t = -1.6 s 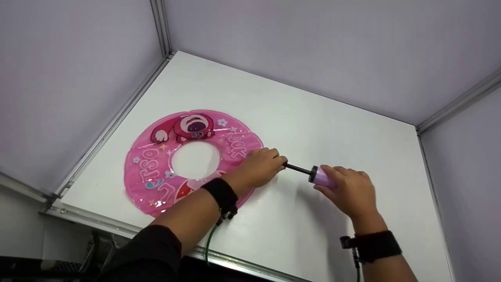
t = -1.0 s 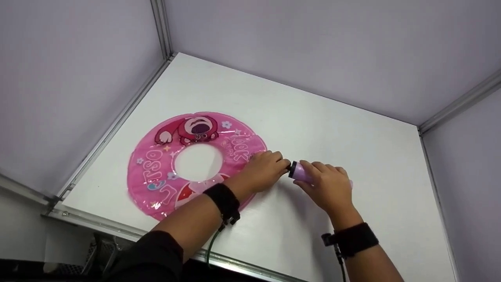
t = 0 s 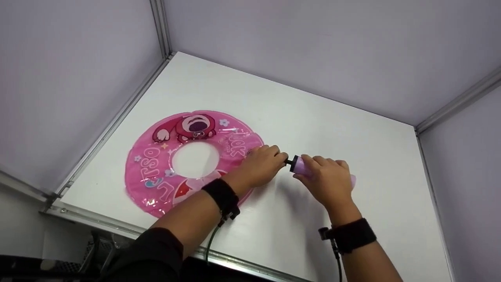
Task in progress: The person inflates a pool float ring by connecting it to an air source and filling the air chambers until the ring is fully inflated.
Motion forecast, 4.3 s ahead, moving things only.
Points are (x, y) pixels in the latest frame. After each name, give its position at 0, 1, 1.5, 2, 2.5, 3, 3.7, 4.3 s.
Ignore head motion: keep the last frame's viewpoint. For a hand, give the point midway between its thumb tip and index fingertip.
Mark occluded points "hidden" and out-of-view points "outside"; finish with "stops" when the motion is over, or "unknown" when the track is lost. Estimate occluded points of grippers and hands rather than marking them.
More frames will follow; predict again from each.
purple hand air pump: (305, 167) (313, 172) (300, 167) (326, 173) (309, 171) (304, 172) (315, 175) (303, 170)
right hand: (299, 166) (309, 171) (295, 167) (325, 173) (303, 170) (299, 170) (312, 173) (297, 170)

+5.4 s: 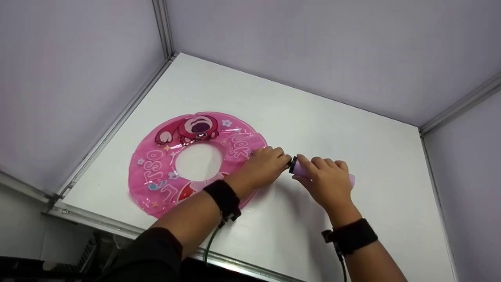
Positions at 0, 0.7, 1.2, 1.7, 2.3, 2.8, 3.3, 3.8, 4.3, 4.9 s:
purple hand air pump: (304, 168) (340, 184) (304, 167) (329, 171) (308, 168) (321, 170) (322, 168) (306, 164) (349, 185) (306, 164)
right hand: (296, 166) (334, 181) (298, 166) (327, 173) (301, 167) (314, 169) (317, 166) (300, 162) (340, 182) (298, 165)

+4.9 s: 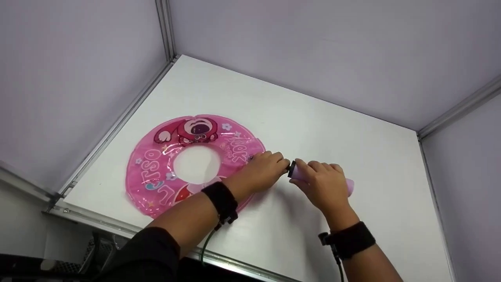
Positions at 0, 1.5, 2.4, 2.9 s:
purple hand air pump: (302, 172) (306, 180) (304, 176) (314, 177)
right hand: (294, 172) (306, 180) (306, 175) (312, 177)

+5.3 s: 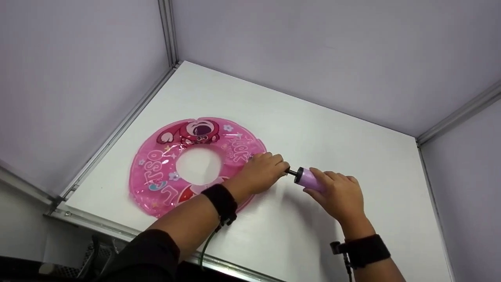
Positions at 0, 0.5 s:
purple hand air pump: (309, 179) (339, 194)
right hand: (309, 178) (340, 194)

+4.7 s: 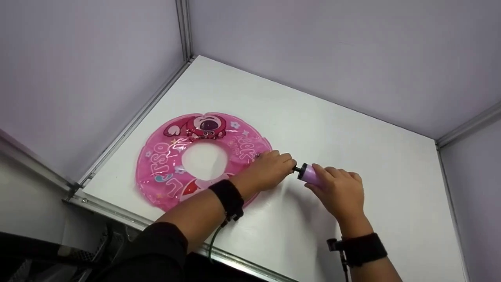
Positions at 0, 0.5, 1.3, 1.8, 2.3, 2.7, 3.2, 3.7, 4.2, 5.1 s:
purple hand air pump: (312, 175) (315, 182) (313, 178) (316, 180) (338, 195) (309, 174) (321, 180) (326, 185) (310, 177) (313, 180)
right hand: (310, 176) (315, 181) (309, 176) (314, 179) (334, 193) (306, 173) (322, 180) (328, 186) (310, 176) (312, 179)

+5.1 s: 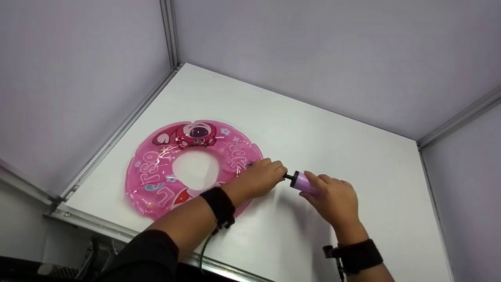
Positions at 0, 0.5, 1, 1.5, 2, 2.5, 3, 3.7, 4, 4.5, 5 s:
purple hand air pump: (304, 183) (308, 185) (332, 197) (297, 181) (322, 189) (308, 186) (301, 180) (314, 186) (298, 183) (313, 186) (311, 184)
right hand: (303, 182) (307, 186) (329, 196) (297, 180) (323, 190) (307, 185) (299, 179) (313, 187) (296, 183) (312, 186) (308, 184)

